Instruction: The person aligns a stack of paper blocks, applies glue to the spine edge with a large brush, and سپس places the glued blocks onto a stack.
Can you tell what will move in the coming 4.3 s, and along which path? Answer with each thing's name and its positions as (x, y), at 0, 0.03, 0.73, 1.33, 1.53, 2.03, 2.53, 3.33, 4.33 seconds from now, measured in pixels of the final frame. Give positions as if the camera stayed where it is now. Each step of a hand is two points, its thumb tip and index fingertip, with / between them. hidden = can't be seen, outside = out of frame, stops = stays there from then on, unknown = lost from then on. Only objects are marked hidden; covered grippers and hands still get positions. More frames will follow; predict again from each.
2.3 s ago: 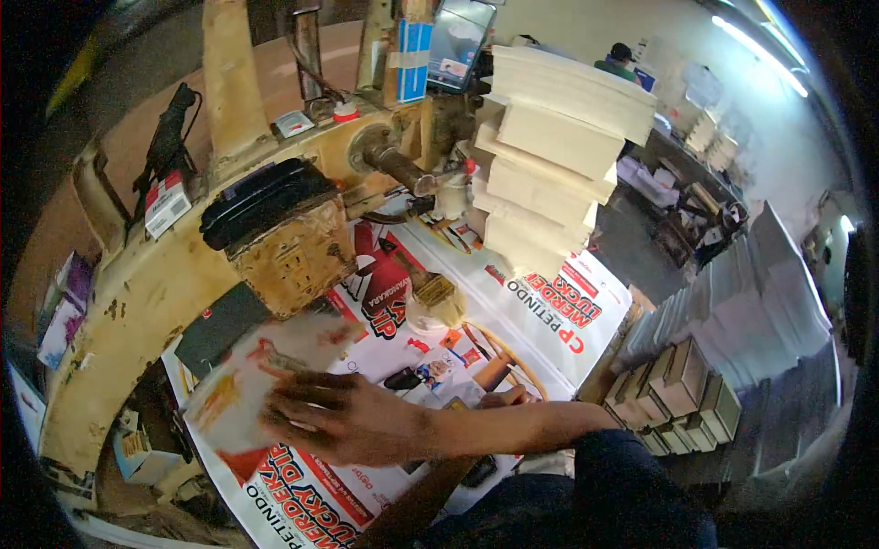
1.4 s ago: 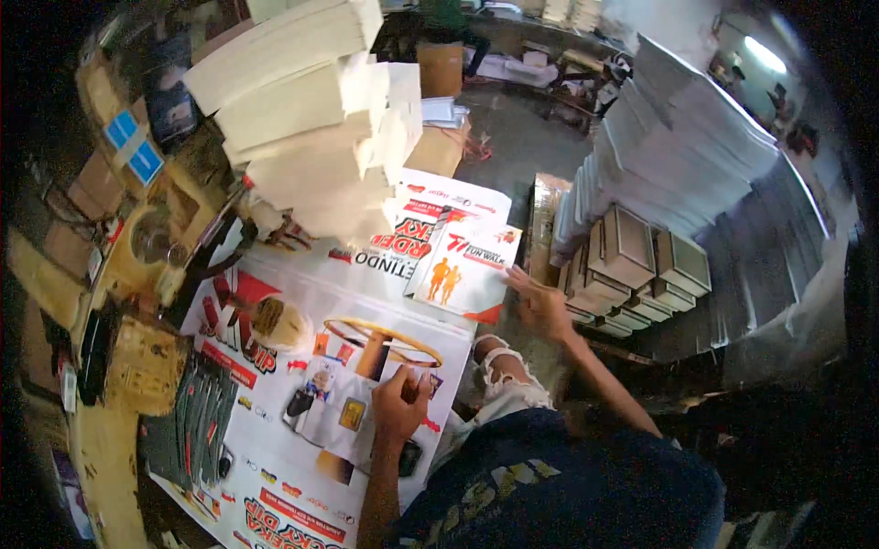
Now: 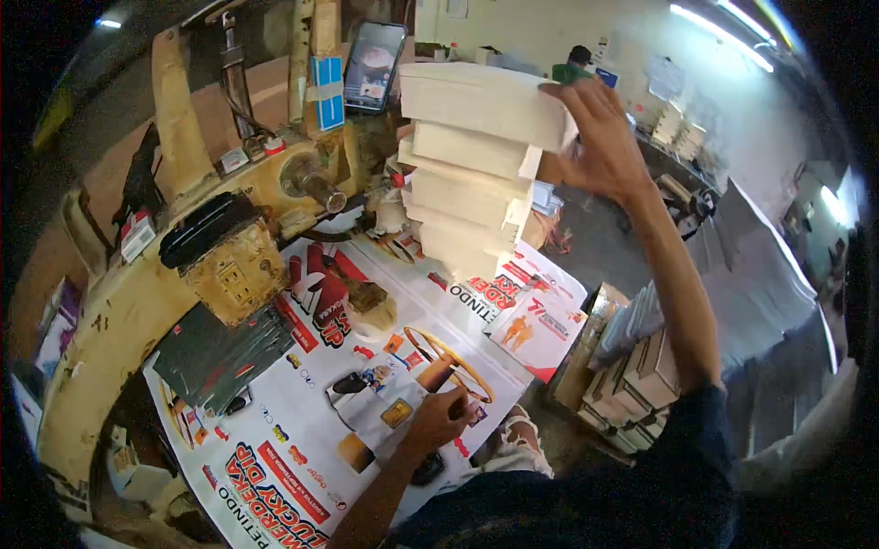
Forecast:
bundle of cream paper blocks: (488, 104) (490, 107) (501, 268) (397, 457) (395, 467) (351, 433) (364, 425) (377, 437) (377, 439)
left hand: (478, 406)/(463, 408) (476, 405)/(461, 408) (430, 397)/(455, 401) (362, 481)/(348, 475) (359, 484)/(335, 474) (260, 476)/(279, 453) (353, 465)/(323, 444) (378, 473)/(317, 439) (389, 480)/(309, 446)
right hand: (559, 149)/(549, 89) (559, 156)/(552, 92) (625, 307)/(623, 256) (493, 455)/(495, 434) (483, 441)/(456, 471) (449, 444)/(449, 368) (436, 436)/(433, 372) (447, 475)/(490, 368) (454, 463)/(443, 371)

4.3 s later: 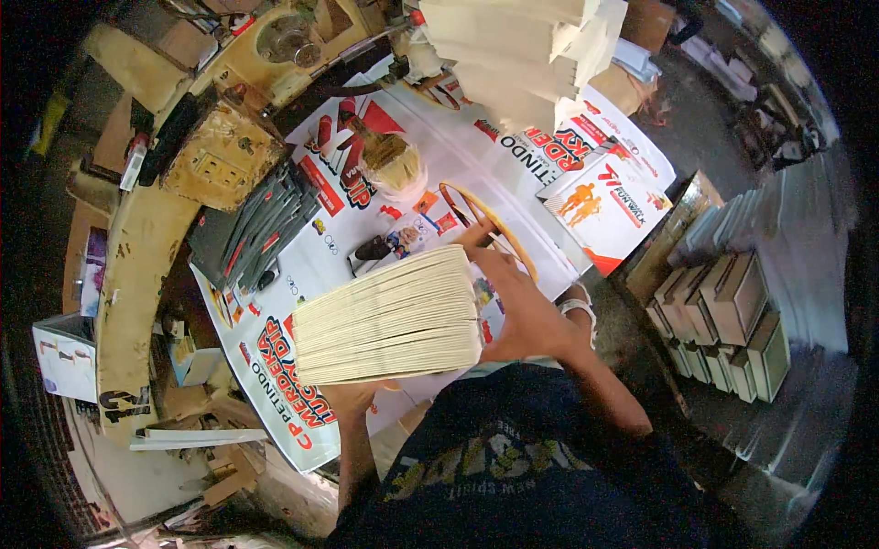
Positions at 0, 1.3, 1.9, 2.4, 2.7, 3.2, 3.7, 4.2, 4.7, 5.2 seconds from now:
bundle of cream paper blocks: (387, 317) (387, 314) (418, 334) stops
left hand: (388, 367)/(321, 323) (346, 365)/(280, 340) (398, 388)/(368, 371) (382, 358)/(323, 335) (376, 355)/(336, 345) (377, 354)/(337, 344) (374, 359)/(347, 338) (372, 357)/(327, 340) (371, 358)/(331, 339) (383, 357)/(336, 338)
right hand: (459, 360)/(458, 245) (486, 334)/(478, 229) (472, 347)/(476, 262) (469, 349)/(493, 246) (495, 359)/(519, 301) (472, 373)/(466, 340) (427, 395)/(417, 350) (485, 382)/(489, 319) (469, 381)/(465, 319) (473, 363)/(457, 299)

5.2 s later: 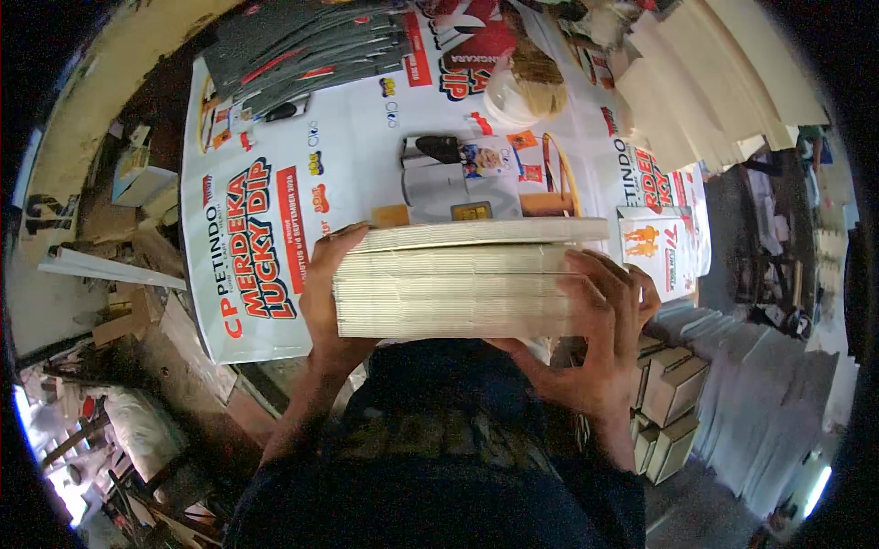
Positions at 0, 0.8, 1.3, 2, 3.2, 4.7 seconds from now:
bundle of cream paper blocks: (467, 279) (476, 278) (461, 276) (450, 263) (437, 271) (435, 273)
left hand: (401, 279)/(361, 229) (447, 320)/(367, 240) (422, 296)/(359, 243) (443, 341)/(421, 180) (406, 357)/(397, 306) (393, 356)/(392, 313)
right hand: (511, 339)/(565, 276) (520, 324)/(612, 222) (480, 362)/(531, 204) (458, 300)/(482, 202) (464, 336)/(453, 303) (471, 342)/(467, 301)

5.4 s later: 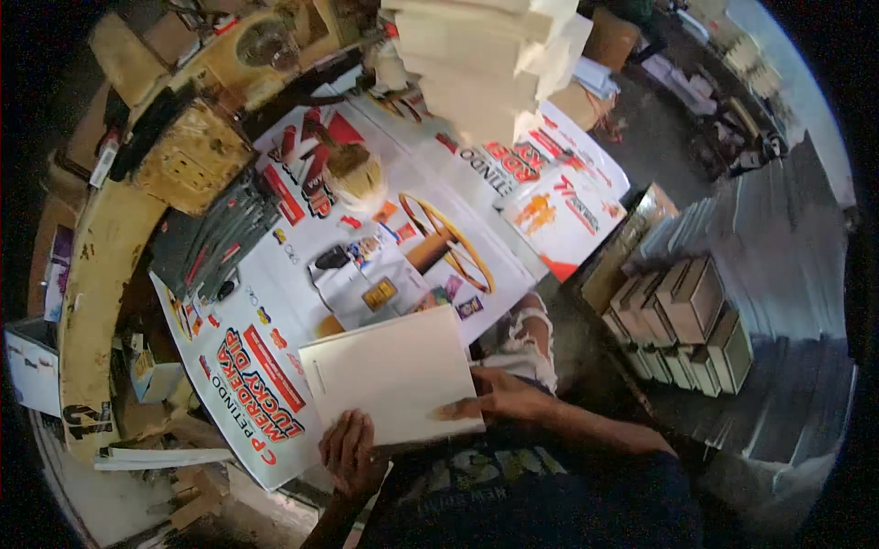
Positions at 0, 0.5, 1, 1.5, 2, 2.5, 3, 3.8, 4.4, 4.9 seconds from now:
bundle of cream paper blocks: (393, 382) (415, 384) (339, 329) (364, 325) (363, 322) (357, 341) (352, 350) (363, 336) (361, 337) (354, 324)
left hand: (381, 440)/(368, 419) (367, 424)/(357, 415) (325, 394)/(307, 375) (362, 370)/(338, 340) (371, 376)/(343, 346) (352, 378)/(340, 346) (319, 377)/(304, 345) (346, 393)/(284, 330) (366, 376)/(293, 342) (359, 370)/(291, 328)
right hand: (445, 412)/(445, 388) (481, 412)/(467, 375) (416, 359)/(415, 250) (429, 343)/(413, 268) (427, 344)/(412, 267) (391, 356)/(319, 247) (393, 352)/(368, 291) (408, 351)/(403, 275) (393, 360)/(403, 290) (392, 359)/(384, 311)

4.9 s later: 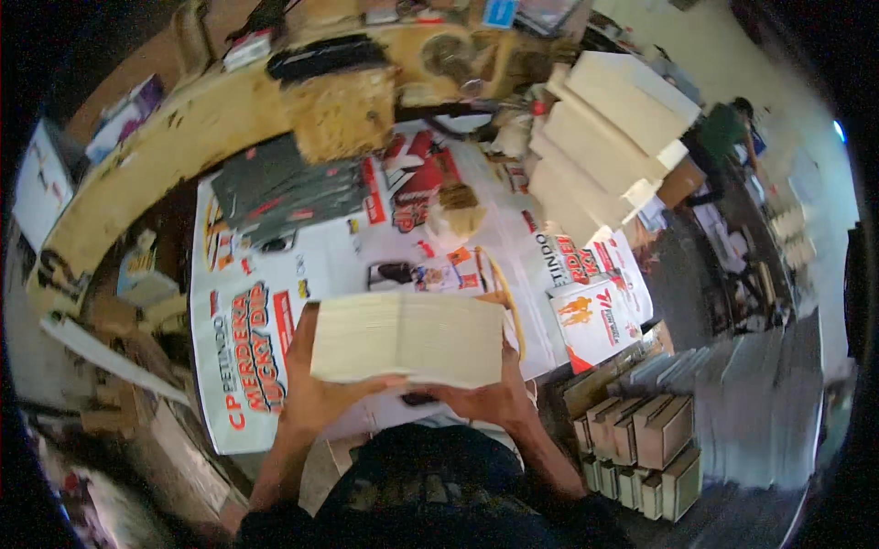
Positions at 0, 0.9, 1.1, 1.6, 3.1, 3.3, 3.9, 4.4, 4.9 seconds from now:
bundle of cream paper blocks: (407, 339) (392, 367) (413, 350) (426, 375) (399, 348) (393, 355) (411, 352) (398, 351) (380, 354)
left hand: (397, 381)/(349, 316) (386, 400)/(349, 347) (395, 394)/(354, 334) (377, 394)/(351, 341) (386, 386)/(374, 315) (381, 395)/(374, 321) (376, 395)/(342, 313) (374, 398)/(347, 362) (374, 402)/(350, 371)
right hand: (422, 384)/(434, 340) (430, 401)/(449, 330) (428, 401)/(445, 338) (457, 393)/(472, 345) (413, 402)/(432, 328) (409, 404)/(424, 340) (452, 398)/(472, 340) (456, 380)/(482, 303) (444, 385)/(467, 304)

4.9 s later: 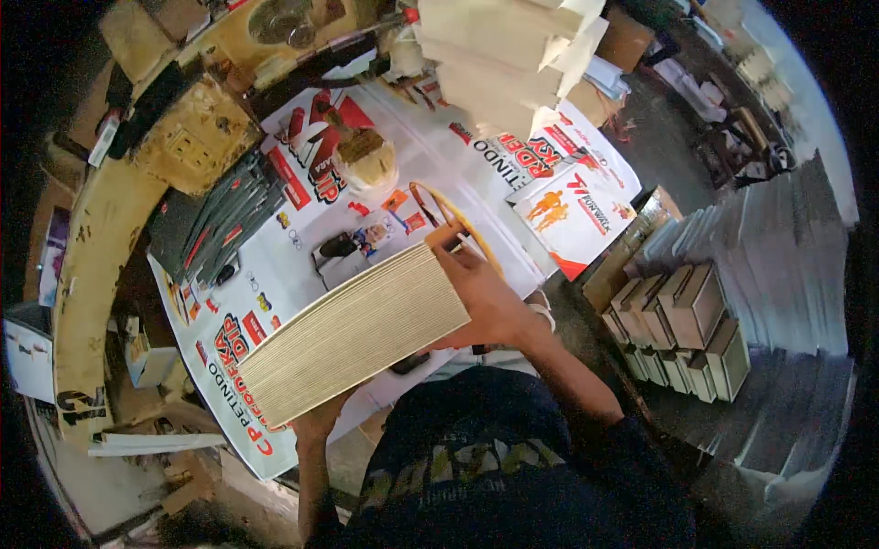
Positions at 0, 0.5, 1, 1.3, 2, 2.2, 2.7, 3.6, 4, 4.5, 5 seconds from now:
bundle of cream paper blocks: (353, 334) (372, 334) (365, 351) (382, 343) (371, 356) (360, 365) (373, 360) (383, 336) (375, 335) (369, 324) (394, 348)
left hand: (371, 380)/(341, 357) (369, 387)/(347, 366) (360, 395)/(338, 374) (356, 400)/(340, 381) (369, 375)/(344, 351) (373, 381)/(344, 354) (370, 380)/(344, 353) (353, 406)/(281, 335) (364, 380)/(288, 331) (358, 381)/(275, 331) (353, 389)/(277, 349)
right hand: (423, 343)/(416, 249) (434, 339)/(428, 266) (564, 215)/(572, 183) (560, 206)/(566, 170) (416, 361)/(355, 305) (413, 362)/(346, 300) (413, 362)/(358, 307) (428, 364)/(408, 306) (435, 358)/(432, 288) (404, 364)/(397, 319) (442, 347)/(433, 314)

